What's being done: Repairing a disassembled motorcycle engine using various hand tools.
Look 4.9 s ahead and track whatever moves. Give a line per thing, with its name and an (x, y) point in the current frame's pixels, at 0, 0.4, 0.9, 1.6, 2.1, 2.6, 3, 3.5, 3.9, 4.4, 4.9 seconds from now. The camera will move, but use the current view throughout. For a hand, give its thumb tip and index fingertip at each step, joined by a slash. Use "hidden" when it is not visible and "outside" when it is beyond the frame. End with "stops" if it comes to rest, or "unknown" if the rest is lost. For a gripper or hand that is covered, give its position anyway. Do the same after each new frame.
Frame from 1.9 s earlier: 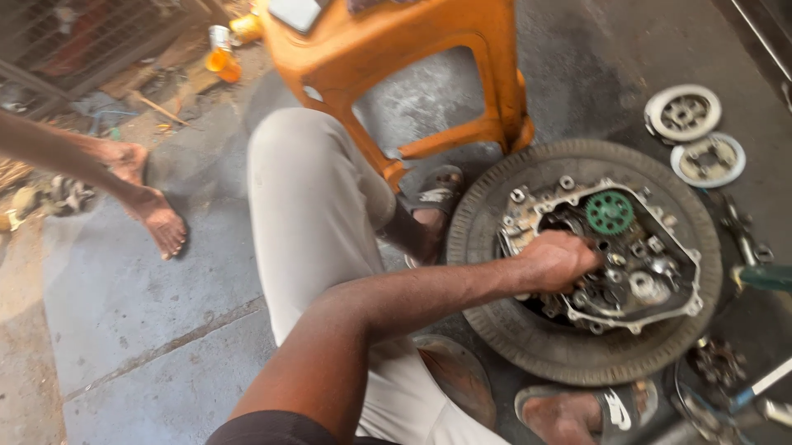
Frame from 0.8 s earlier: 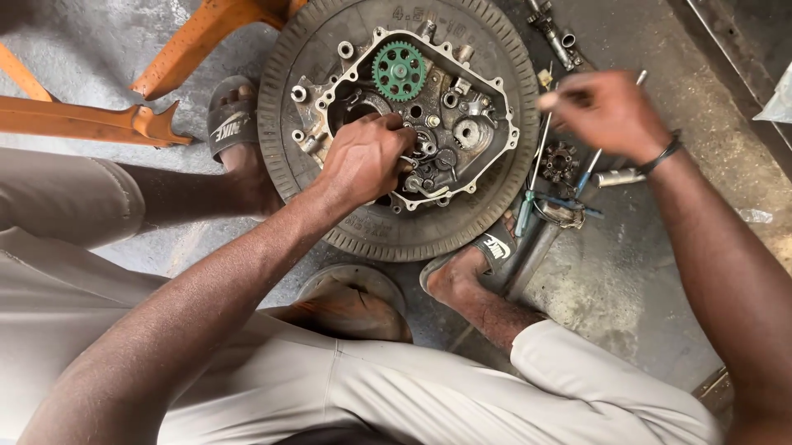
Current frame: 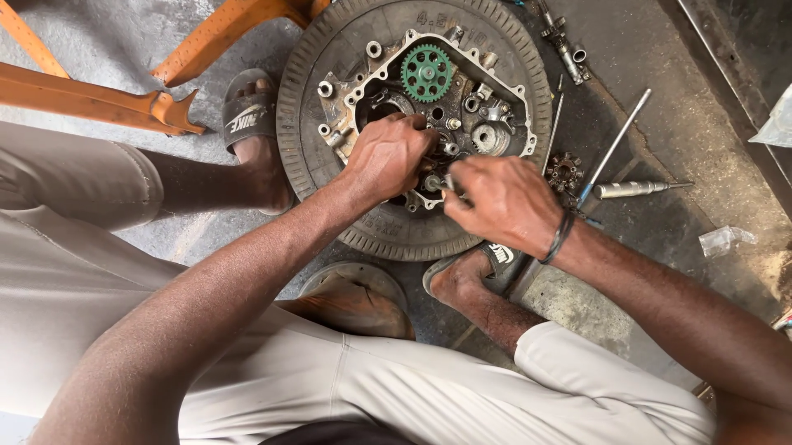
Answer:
L-shaped hex key: (448, 184) (448, 193) (447, 204) (453, 192) (438, 189) (448, 191) (435, 178) (441, 187) (438, 182) (433, 194) (446, 186)
left hand: (408, 165)/(424, 144) (408, 166)/(425, 145) (408, 168)/(427, 145) (405, 167)/(426, 142) (422, 164)/(428, 144) (413, 162)/(426, 144) (418, 161)/(424, 146) (415, 160)/(427, 146) (429, 163)/(427, 148) (425, 166)/(424, 144) (410, 157)/(422, 143)
right hand: (451, 193)/(470, 188) (465, 219)/(448, 207) (454, 221)/(442, 186) (462, 194)/(438, 189) (436, 191)/(445, 202) (461, 220)/(437, 206) (460, 202)/(434, 184) (446, 183)/(440, 190) (435, 186)/(432, 176) (443, 198)/(427, 190) (434, 211)/(450, 187)

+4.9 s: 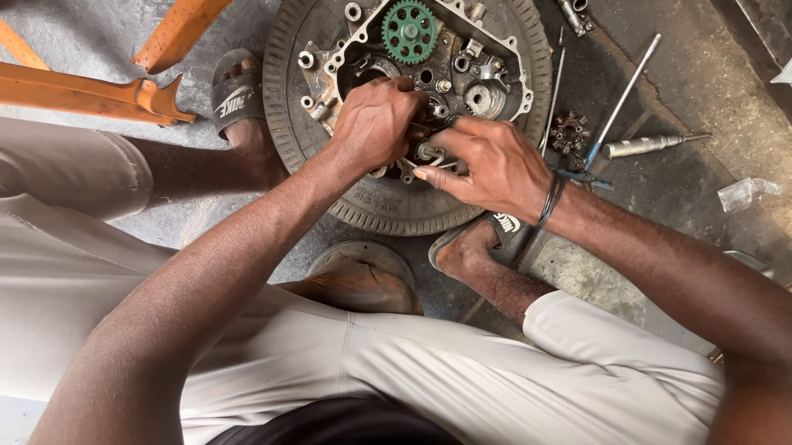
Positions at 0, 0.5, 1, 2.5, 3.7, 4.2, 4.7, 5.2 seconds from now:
T-handle socket wrench with blue handle: (618, 106) (618, 106) (618, 106) (618, 106) (618, 106) (631, 103) (636, 92) (636, 80)
left hand: (398, 127)/(409, 111) (400, 127)/(413, 111) (400, 125)/(413, 108) (406, 124)/(417, 108) (420, 128)/(418, 113) (417, 124)/(415, 107) (422, 129)/(421, 105) (424, 130)/(425, 107)
right hand: (424, 179)/(440, 154) (428, 175)/(459, 165) (463, 171)/(438, 160) (432, 183)/(439, 171) (573, 113)/(579, 113) (600, 170)/(602, 151) (600, 158)/(596, 144) (621, 144)/(637, 132)

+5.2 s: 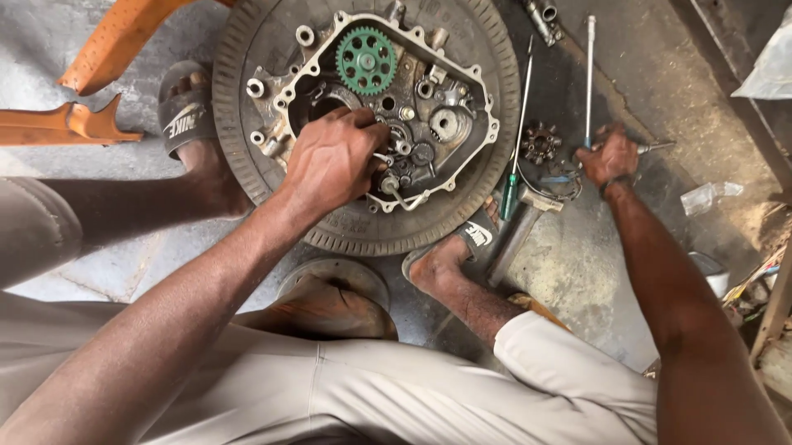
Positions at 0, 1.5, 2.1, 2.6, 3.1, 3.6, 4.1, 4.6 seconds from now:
L-shaped hex key: (406, 204) (406, 204) (392, 200) (385, 203) (381, 189) (387, 187) (388, 174) (392, 199)
left hand: (374, 170)/(372, 147) (362, 168)/(368, 143) (359, 174)/(368, 141) (356, 174)/(368, 147) (357, 161)/(366, 145) (357, 162)/(366, 141) (370, 151)/(377, 128) (375, 159)/(374, 129)

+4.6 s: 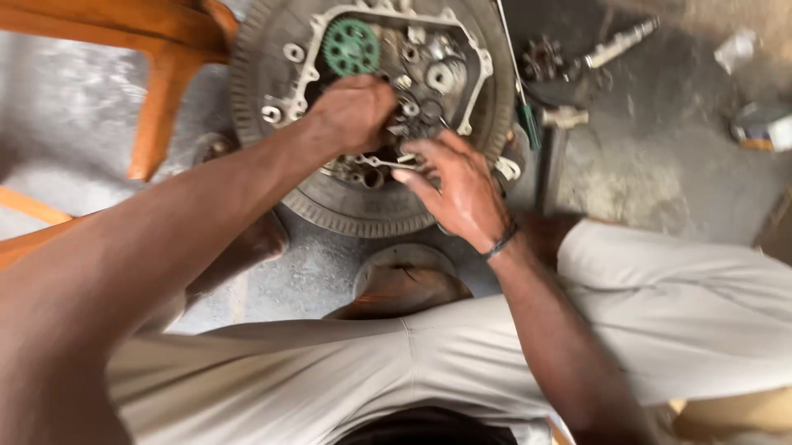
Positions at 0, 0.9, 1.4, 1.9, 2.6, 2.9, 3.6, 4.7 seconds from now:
L-shaped hex key: (407, 158) (407, 152) (414, 165) (415, 153) (432, 120) (399, 133) stops
left hand: (383, 136)/(372, 108) (376, 136)/(377, 106) (379, 119)/(389, 79) (366, 141)/(369, 113) (373, 145)/(377, 103) (375, 149)/(373, 106) (374, 145)/(375, 103) (383, 148)/(378, 100)
right hand: (402, 172)/(404, 149) (414, 145)/(410, 147) (397, 177)/(414, 143) (403, 157)/(406, 142) (415, 129)/(424, 131) (394, 160)/(420, 150) (396, 159)/(422, 151) (405, 153)/(427, 143)

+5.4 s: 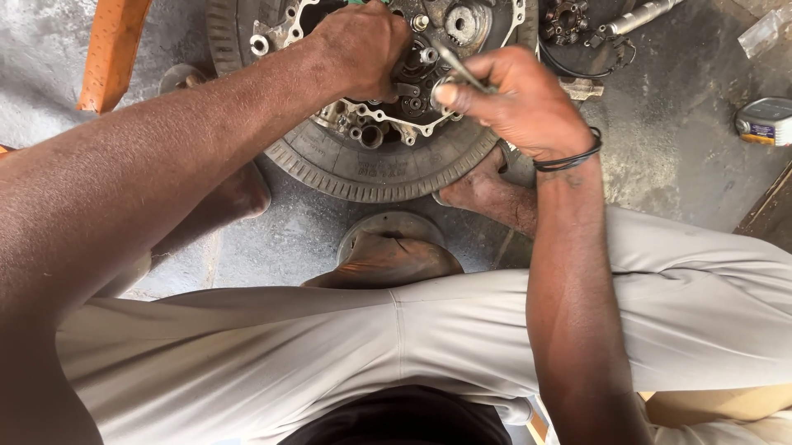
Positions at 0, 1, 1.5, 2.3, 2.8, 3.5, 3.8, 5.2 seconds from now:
L-shaped hex key: (458, 67) (500, 25) (532, 21) (550, 15) (571, 16) (604, 7) outside hidden
round metal shift cam with bolt: (443, 95) (479, 55) (506, 65) (511, 35) (550, 31) (579, 10) outside outside
left hand: (391, 105)/(386, 49) (394, 96)/(381, 68) (390, 105)/(380, 63) (390, 102)/(381, 64) (389, 105)/(380, 68) (380, 92)/(368, 63) (375, 93)/(378, 52) (396, 97)/(382, 57)
right hand: (438, 99)/(451, 111) (485, 47)/(473, 60) (525, 65)/(487, 59) (532, 39)/(519, 30) (551, 11)/(560, 7) (579, 17)/(589, 10) outside outside

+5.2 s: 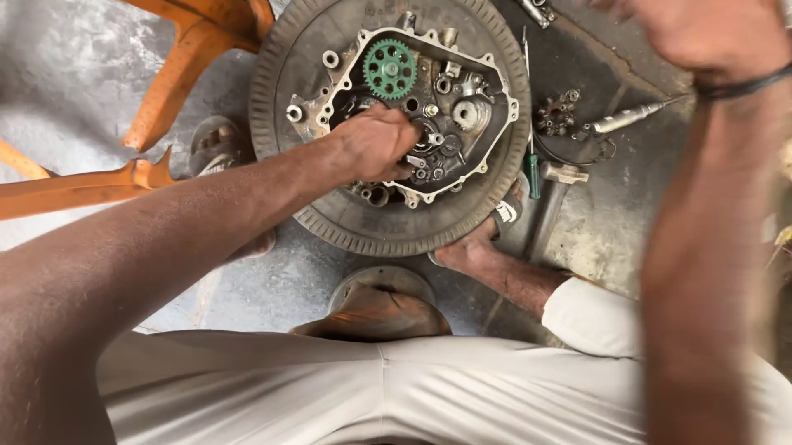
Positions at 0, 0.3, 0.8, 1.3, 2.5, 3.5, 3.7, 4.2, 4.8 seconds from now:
L-shaped hex key: hidden (449, 170) (424, 168) (419, 174) (585, 106) (577, 109) (573, 113) (593, 96) (462, 168)
left hand: (405, 178)/(397, 145) (397, 174)/(385, 154) (396, 169)/(389, 153) (399, 169)/(392, 150) (381, 185)/(372, 175) (405, 178)/(402, 162) (407, 177)/(404, 161) (389, 180)/(385, 165) (397, 170)/(375, 154)
right hand: (594, 19)/(584, 30) (459, 182)/(460, 167) (428, 178)/(429, 166) (432, 177)/(428, 166) (580, 115)/(589, 104) (575, 117)/(579, 111) (573, 121)/(578, 116) (592, 102)/(598, 101) (474, 166)/(463, 163)

